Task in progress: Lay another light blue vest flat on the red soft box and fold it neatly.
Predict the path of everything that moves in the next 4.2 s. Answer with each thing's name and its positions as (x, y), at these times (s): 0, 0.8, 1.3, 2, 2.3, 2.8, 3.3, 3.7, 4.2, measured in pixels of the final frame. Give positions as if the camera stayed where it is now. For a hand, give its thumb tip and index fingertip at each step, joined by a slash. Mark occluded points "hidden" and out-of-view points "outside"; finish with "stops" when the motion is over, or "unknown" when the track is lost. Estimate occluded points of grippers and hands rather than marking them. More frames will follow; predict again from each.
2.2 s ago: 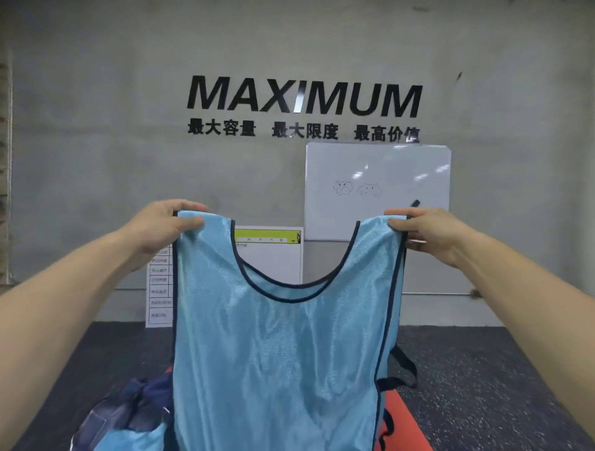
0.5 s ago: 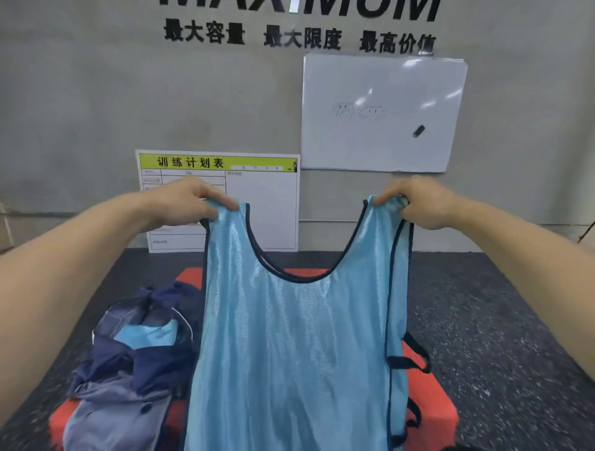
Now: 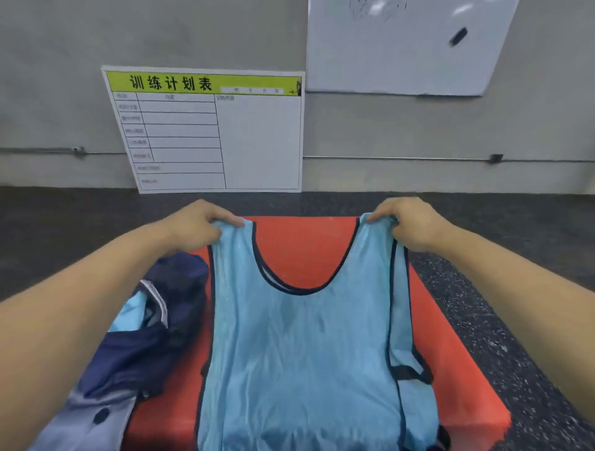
light blue vest with black trim: (307, 349) (291, 312) (297, 303) (300, 322) (303, 329) (302, 333) (307, 333) (311, 335) (312, 333)
left hand: (208, 234)/(244, 227) (281, 267)/(273, 255) (283, 297)/(277, 287) (269, 352)/(260, 344) (251, 390)/(243, 348) (242, 423)/(238, 373) (242, 419)/(243, 375) (242, 420)/(247, 404) (239, 417)/(230, 423)
right hand: (405, 224)/(369, 217) (283, 273)/(287, 263) (311, 296)/(318, 289) (326, 351)/(332, 332) (366, 383)/(362, 345) (370, 418)/(364, 404) (395, 387)/(394, 392) (410, 407)/(412, 411) (406, 414)/(412, 413)

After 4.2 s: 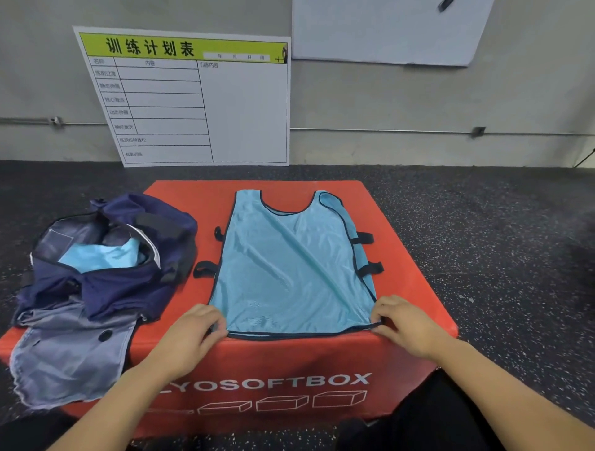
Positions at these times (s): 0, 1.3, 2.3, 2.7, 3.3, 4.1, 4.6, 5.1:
light blue vest with black trim: (291, 265) (289, 256) (292, 134) (281, 118) (283, 172) (288, 87) (288, 187) (289, 261)
left hand: (227, 332)/(220, 336) (231, 305)/(236, 311) outside outside (157, 3)/(191, 65) outside/(201, 15) (120, 46)/(179, 113) (173, 161)/(202, 203)
right hand: (372, 330)/(377, 328) (364, 306)/(356, 306) outside outside (384, 52)/(363, 71) (405, 23)/(380, 36) (428, 130)/(399, 146) (393, 201)/(373, 210)

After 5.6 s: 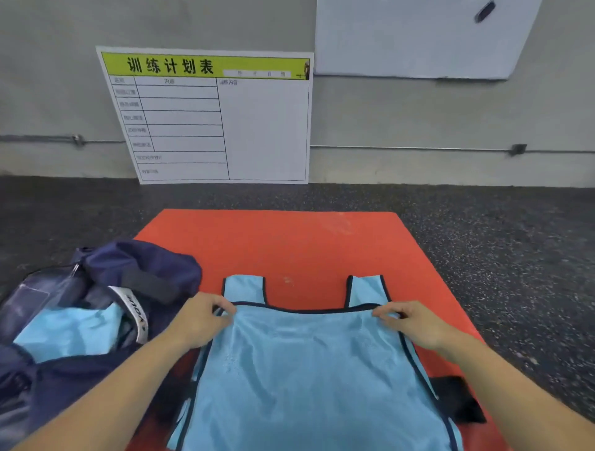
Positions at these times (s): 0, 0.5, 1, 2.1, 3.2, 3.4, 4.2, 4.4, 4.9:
light blue vest with black trim: (311, 372) (311, 358) (306, 357) (310, 358) (299, 358) (314, 330) (327, 313) (326, 314) (332, 336)
left hand: (228, 319)/(236, 316) (239, 302)/(250, 287) (239, 328)/(225, 309) (241, 378)/(225, 360) (229, 337)/(224, 307) (229, 326)/(223, 298) (278, 390)/(271, 376) (304, 434)/(310, 399) outside/(303, 413)
right hand: (380, 321)/(373, 319) (379, 298)/(370, 285) (367, 317)/(373, 297) (382, 356)/(390, 329) (255, 303)/(248, 300) (276, 270)/(276, 254) (402, 321)/(404, 305) (414, 333)/(414, 317) (427, 409)/(418, 370)

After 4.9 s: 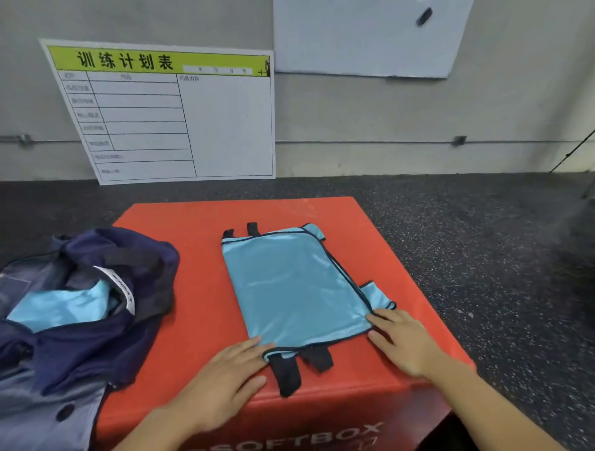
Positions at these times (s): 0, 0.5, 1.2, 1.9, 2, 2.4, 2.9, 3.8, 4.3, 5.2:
light blue vest with black trim: (296, 290) (268, 313) (259, 287) (262, 287) (262, 287) (264, 286) (266, 318) (269, 303) stops
left hand: (265, 378)/(275, 351) (181, 414)/(197, 377) (195, 326)/(198, 347) (209, 306)/(221, 306) (214, 309)/(225, 308) (217, 318)/(225, 298) (208, 365)/(221, 337) (208, 293)/(228, 267) (209, 291)/(220, 273) (228, 301)/(219, 282)
right hand: (369, 333)/(366, 314) (371, 388)/(356, 373) (331, 317)/(321, 321) (348, 257)/(321, 278) (340, 266)/(317, 290) (313, 302)/(309, 285) (332, 346)/(315, 326) (323, 285)/(306, 263) (323, 289)/(308, 272) (310, 279)/(317, 261)

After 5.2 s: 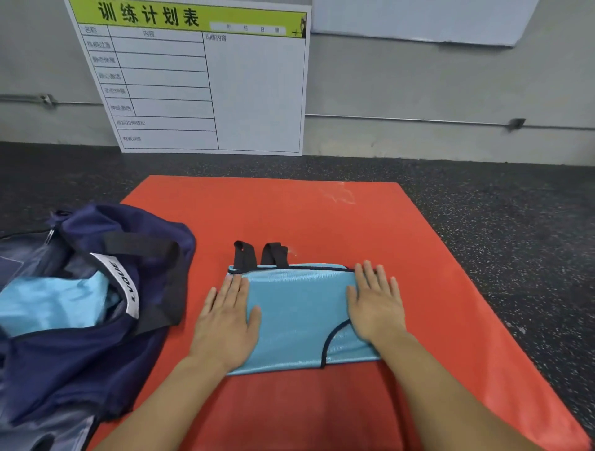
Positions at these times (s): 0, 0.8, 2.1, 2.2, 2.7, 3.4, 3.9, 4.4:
light blue vest with black trim: (302, 316) (295, 319) (315, 333) (316, 337) (317, 333) (305, 309) (306, 309) (304, 360)
left hand: (253, 308)/(241, 279) (258, 319)/(245, 286) (253, 431)/(264, 353) (247, 443)/(257, 365) (255, 411)/(271, 375) (269, 325)/(266, 304) (269, 331)/(277, 311) (258, 386)/(270, 361)
right hand: (353, 285)/(361, 262) (309, 300)/(309, 275) (371, 367)/(357, 337) (390, 393)/(370, 358) (383, 431)/(358, 407) (336, 319)/(330, 286) (339, 332)/(325, 309) (353, 384)/(332, 348)

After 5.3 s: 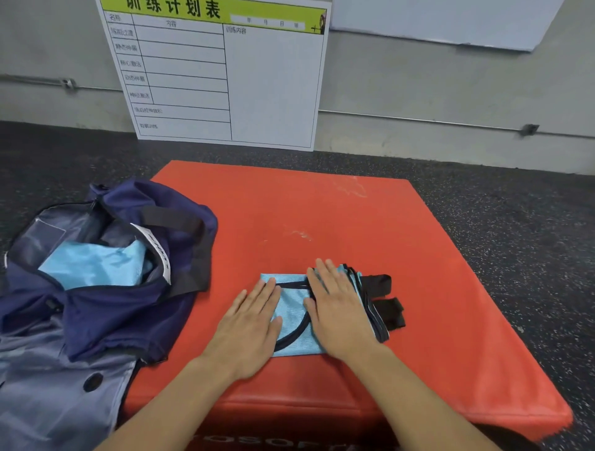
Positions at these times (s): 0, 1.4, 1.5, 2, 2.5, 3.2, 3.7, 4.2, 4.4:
light blue vest with black trim: (305, 313) (316, 312) (317, 314) (316, 304) (315, 284) (318, 276) (320, 301) (325, 309) (323, 301)
left hand: (278, 315)/(280, 282) (291, 337)/(291, 304) (285, 334)/(288, 294) (280, 321)/(277, 283) (273, 304)/(281, 280) (275, 321)/(278, 288) (285, 344)/(303, 335) (290, 329)/(308, 317) (292, 321)/(307, 296)
right hand: (308, 297)/(311, 269) (319, 378)/(320, 331) (326, 394)/(325, 345) (352, 356)/(350, 314) (345, 337)/(331, 308) (317, 331)/(307, 311) (356, 312)/(344, 330) (363, 311)/(350, 297) (358, 312)/(349, 293)

